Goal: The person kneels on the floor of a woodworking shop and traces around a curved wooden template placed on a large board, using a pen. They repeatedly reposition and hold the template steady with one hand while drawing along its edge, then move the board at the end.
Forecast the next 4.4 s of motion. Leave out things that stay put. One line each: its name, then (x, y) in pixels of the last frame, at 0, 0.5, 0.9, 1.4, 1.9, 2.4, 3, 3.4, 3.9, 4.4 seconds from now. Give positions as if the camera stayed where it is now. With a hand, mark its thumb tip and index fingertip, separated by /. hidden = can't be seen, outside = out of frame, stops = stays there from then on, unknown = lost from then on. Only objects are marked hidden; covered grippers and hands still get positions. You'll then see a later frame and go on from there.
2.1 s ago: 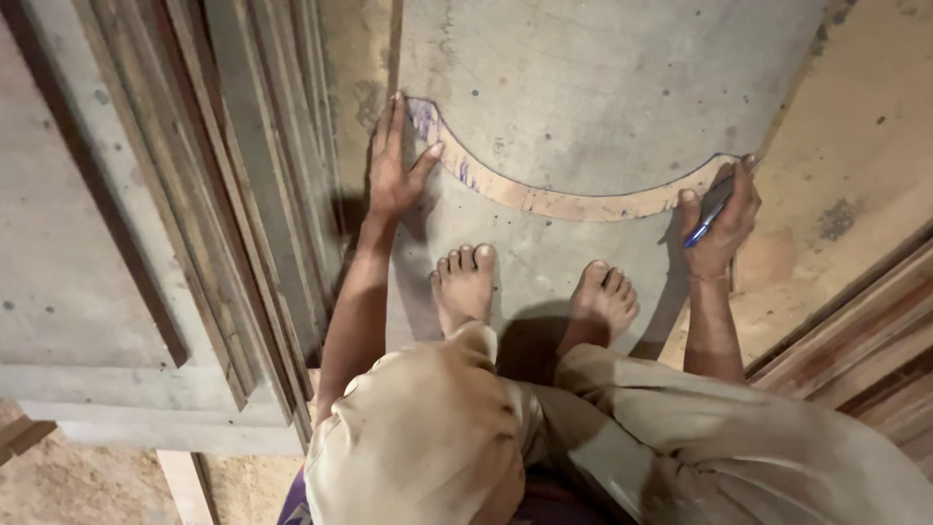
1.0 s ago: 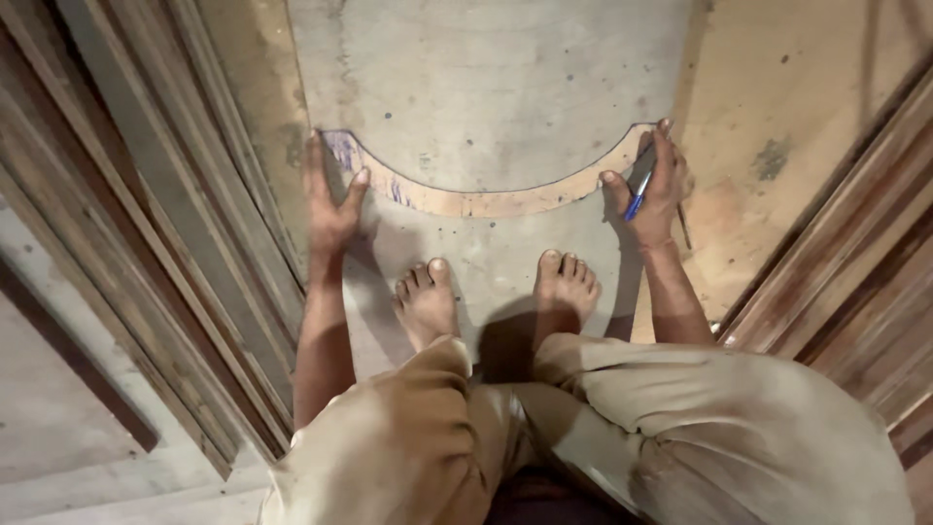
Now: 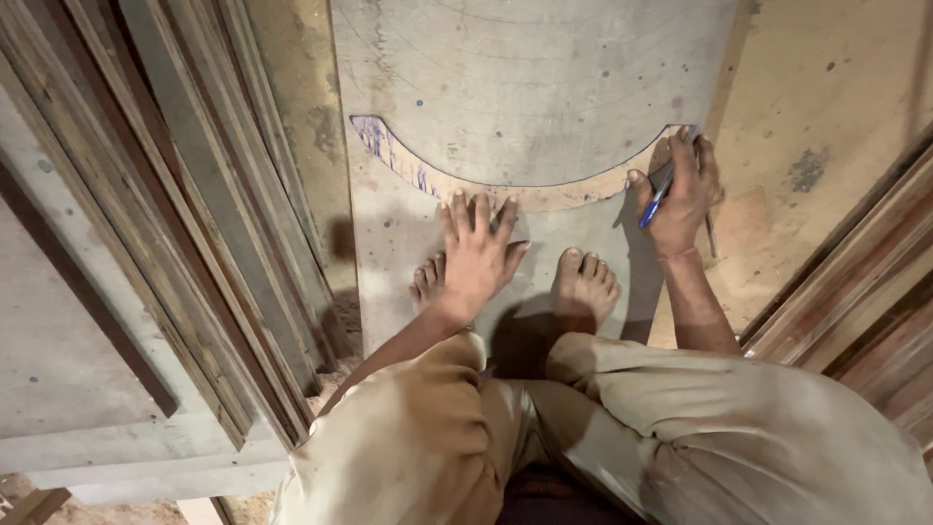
curved wooden template: (516, 198) (534, 185) (508, 198) (508, 206) (512, 212) (530, 207) (506, 206) stops
blue-capped pen: (657, 200) (652, 176) (441, 102) (391, 96) (426, 136) (457, 170) (627, 170) (686, 122) (715, 123) (722, 180)
left hand: (523, 244)/(510, 200) (540, 251)/(538, 189) (532, 237)/(536, 197) (535, 246)/(534, 205) (535, 258)/(533, 208) (526, 231)/(521, 206) (499, 256)/(523, 209) (497, 254)/(519, 209) (497, 258)/(519, 210) (468, 212)/(515, 207)
right hand: (630, 172)/(677, 137) (623, 139)/(651, 109) (411, 113)/(401, 103) (366, 115)/(361, 110) (399, 137)/(393, 130) (438, 176)/(436, 169) (622, 179)/(612, 174) (671, 135)/(662, 128) (683, 134)/(684, 126) (694, 158)/(699, 149)

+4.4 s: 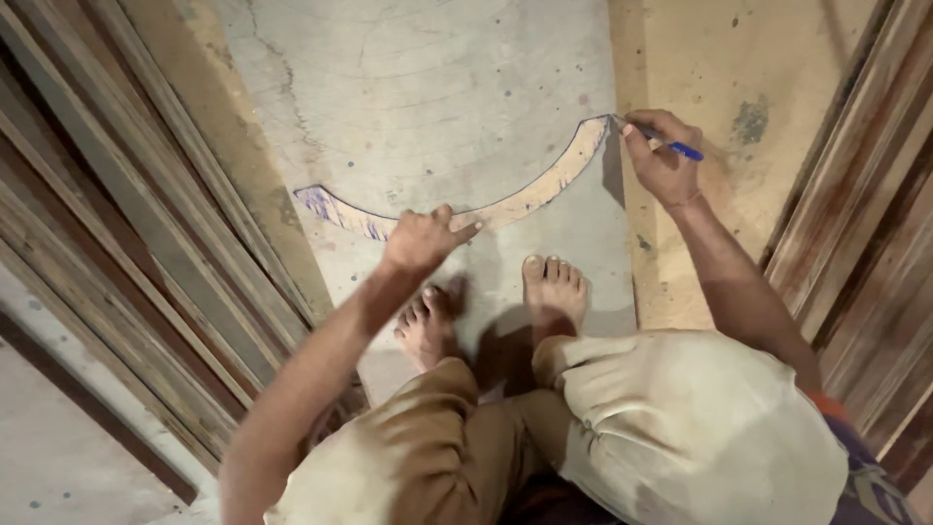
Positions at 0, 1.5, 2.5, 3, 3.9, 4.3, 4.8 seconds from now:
curved wooden template: (466, 222) (494, 215) (483, 217) (477, 223) (471, 266) (482, 264) (497, 258)
blue-capped pen: (660, 140) hidden (463, 304) (631, 204) (602, 216) (605, 215) (621, 202)
left hand: (435, 237)/(478, 221) (495, 211)/(516, 210) (523, 218)/(491, 203) (485, 216)/(503, 215) (381, 258)/(330, 229) (377, 264)/(324, 240) (383, 256)/(327, 233)
right hand: (628, 127)/(630, 117) (405, 265)/(389, 244) (442, 284)/(435, 267) (598, 190)/(593, 186) (596, 197)/(610, 170) (596, 196)/(620, 165) (604, 192)/(628, 161)

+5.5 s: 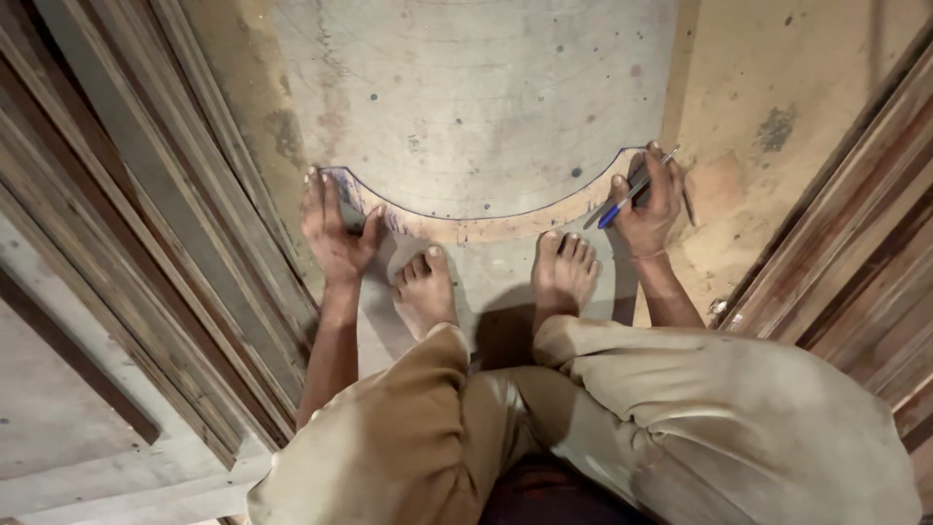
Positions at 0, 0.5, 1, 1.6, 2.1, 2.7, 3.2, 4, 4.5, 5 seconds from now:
curved wooden template: (487, 230) (486, 230) (505, 225) (489, 228) (488, 228) (498, 227) (501, 224) (502, 225) (506, 224) (512, 224)
blue-capped pen: (631, 195) (630, 195) (639, 185) (627, 196) (634, 193) (646, 183) (628, 212) (360, 133) (393, 154) (427, 207)
left hand: (382, 206)/(328, 174) (383, 209)/(327, 176) (387, 205)/(330, 171) (382, 211)/(336, 180) (403, 242)/(394, 208) (483, 284)/(480, 222) (474, 274)/(492, 221) (494, 245)/(499, 217) (502, 249)/(502, 222) (483, 247)/(478, 222)
right hand: (617, 179)/(647, 153) (618, 175)/(649, 150) (618, 173)/(656, 141) (613, 177)/(656, 148) (608, 181)/(653, 147) (617, 180)/(661, 144) (605, 167)/(608, 142) (337, 151)/(332, 145) (369, 163)/(364, 159) (409, 216)/(403, 207)

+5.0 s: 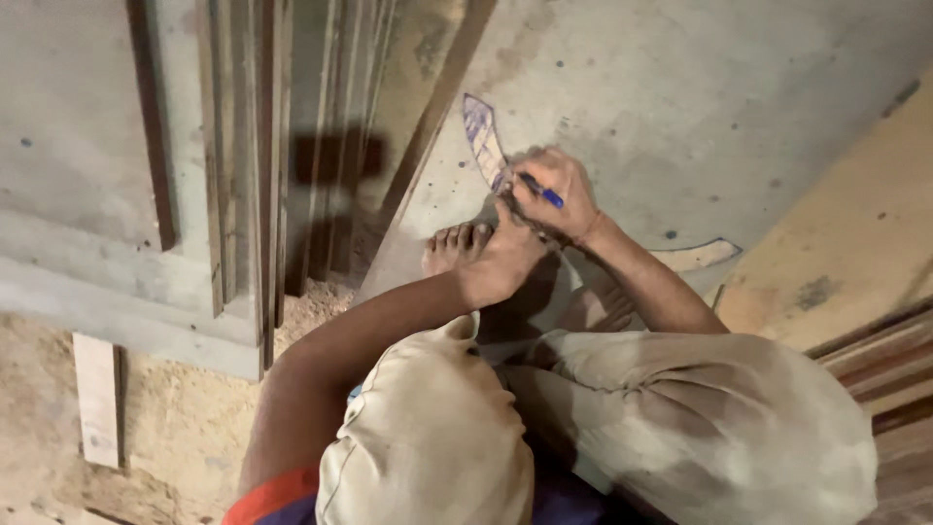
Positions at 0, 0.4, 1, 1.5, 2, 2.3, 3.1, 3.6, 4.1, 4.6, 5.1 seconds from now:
curved wooden template: (571, 244) (555, 239) (548, 234) (542, 230) (539, 230) (553, 231) (554, 229) (553, 221) (547, 223) (556, 230) (572, 238)
blue-capped pen: (536, 188) (630, 259) (768, 247) (771, 268) (687, 305) (673, 305) (592, 384) (695, 322) (707, 285) (553, 297) (465, 264)
left hand: (535, 248)/(542, 224) (513, 252)/(554, 237) (508, 241)/(551, 234) (507, 231)/(546, 235) (523, 223)/(520, 222) (541, 219)/(538, 222) (573, 213)/(602, 250) (564, 212)/(587, 243) (556, 209)/(580, 241) (566, 237)/(575, 240) (576, 232)/(597, 255)
right hand: (515, 186)/(515, 175) (621, 261)/(619, 252) (743, 243)/(739, 235) (739, 254)/(741, 244) (690, 274)/(703, 260) (680, 274)/(701, 259) (580, 341)/(576, 328) (699, 289)/(709, 285) (715, 258)/(721, 257) (556, 278)/(567, 272) (471, 222)/(482, 200)

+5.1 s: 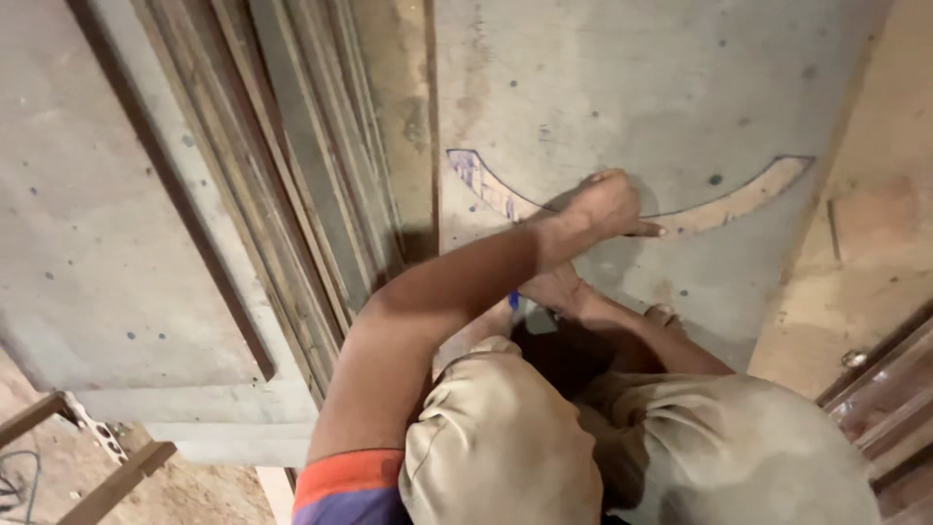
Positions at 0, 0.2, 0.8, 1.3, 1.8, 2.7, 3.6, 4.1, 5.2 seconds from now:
curved wooden template: (620, 226) (629, 228) (633, 229) (614, 221) (600, 220) (616, 221) (592, 264) (601, 270) (601, 265)
blue-capped pen: (515, 296) (500, 275) (461, 215) (612, 322) (788, 207) (777, 195) (753, 256) (770, 268) (773, 262)
left hand: (621, 219)/(655, 231) (615, 210)/(662, 231) (625, 213)/(669, 231) (647, 234)/(621, 208) (610, 310)/(658, 283) (496, 187)/(458, 144) (480, 227)/(444, 192) (487, 242)/(452, 199) (493, 233)/(453, 188)
right hand: (505, 255)/(505, 232) (481, 239)/(476, 211) (457, 190)/(450, 168) (596, 280)/(596, 269) (774, 180)/(824, 158) (747, 169)/(816, 147) (735, 226)/(791, 205) (743, 242)/(794, 212) (742, 235)/(804, 206)

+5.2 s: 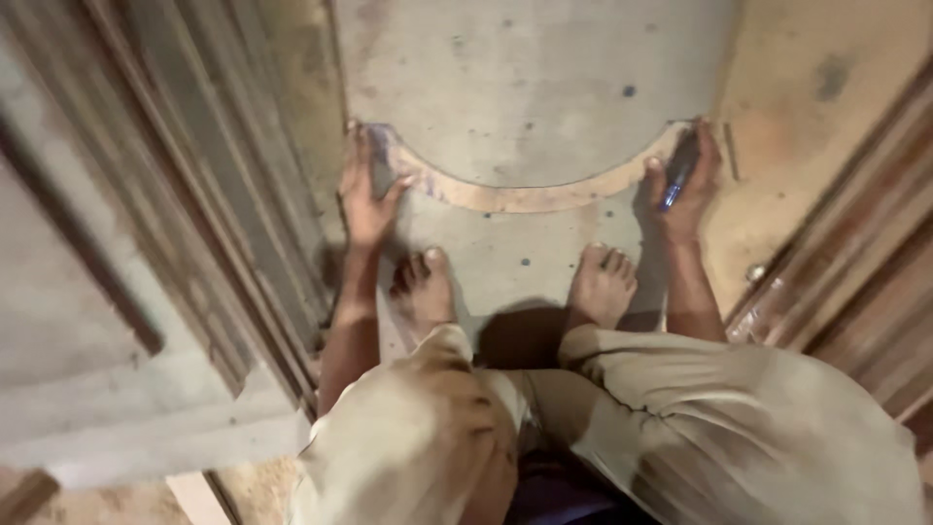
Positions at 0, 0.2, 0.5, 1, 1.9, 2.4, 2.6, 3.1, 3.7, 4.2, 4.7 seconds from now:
curved wooden template: (525, 200) (525, 200) (522, 200) (529, 198) (524, 198) (530, 197) (531, 197) (525, 199) (544, 201) stops
blue-capped pen: (681, 179) (676, 183) (676, 181) (677, 177) (676, 177) (675, 175) (676, 174) (685, 179) (529, 119) (410, 108) (425, 117)
left hand: (412, 179)/(362, 129) (410, 178)/(360, 130) (410, 177)/(358, 128) (412, 176)/(362, 126) (408, 174)/(361, 130) (409, 186)/(397, 157) (482, 213)/(477, 193) (537, 259)/(542, 198) (527, 223)/(547, 194) (543, 237)/(556, 198) (540, 234)/(564, 195)
right hand: (652, 157)/(703, 121) (655, 159)/(704, 126) (655, 158)/(704, 122) (651, 157)/(700, 120) (647, 156)/(700, 122) (645, 154)/(698, 118) (646, 155)/(701, 119) (652, 161)/(705, 124) (488, 121)/(483, 109) (382, 120)/(378, 112) (407, 123)/(400, 120)

